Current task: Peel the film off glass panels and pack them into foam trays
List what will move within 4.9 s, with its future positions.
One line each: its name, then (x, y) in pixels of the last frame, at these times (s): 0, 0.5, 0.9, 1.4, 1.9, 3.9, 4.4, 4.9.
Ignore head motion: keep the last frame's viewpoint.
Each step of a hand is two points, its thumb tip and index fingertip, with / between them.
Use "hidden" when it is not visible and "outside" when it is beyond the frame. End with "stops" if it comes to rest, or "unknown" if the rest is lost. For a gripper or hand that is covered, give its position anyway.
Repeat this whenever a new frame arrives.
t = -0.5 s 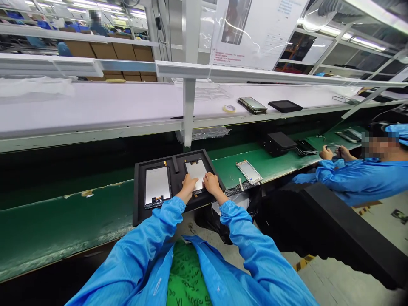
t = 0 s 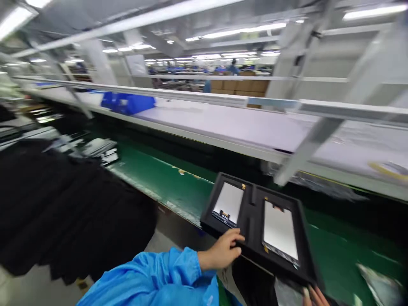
left hand: (239, 253)/(245, 241) (207, 241)/(211, 240) (224, 287)/(222, 281) outside outside outside outside outside

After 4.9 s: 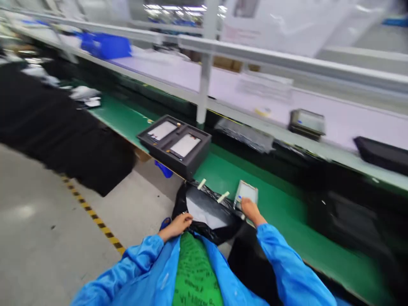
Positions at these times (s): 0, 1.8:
left hand: (193, 224)/(195, 222) (239, 199)/(241, 201)
right hand: (235, 199)/(236, 194) (242, 210)/(240, 205)

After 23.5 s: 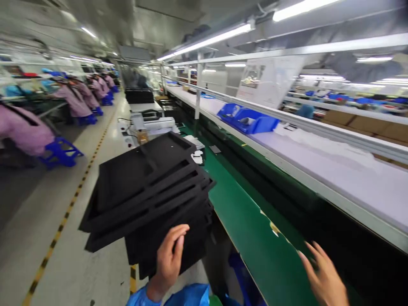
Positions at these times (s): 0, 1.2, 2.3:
empty black foam tray: (145, 166) (232, 240) outside
left hand: (182, 238)/(187, 232) (167, 253)/(165, 223) unknown

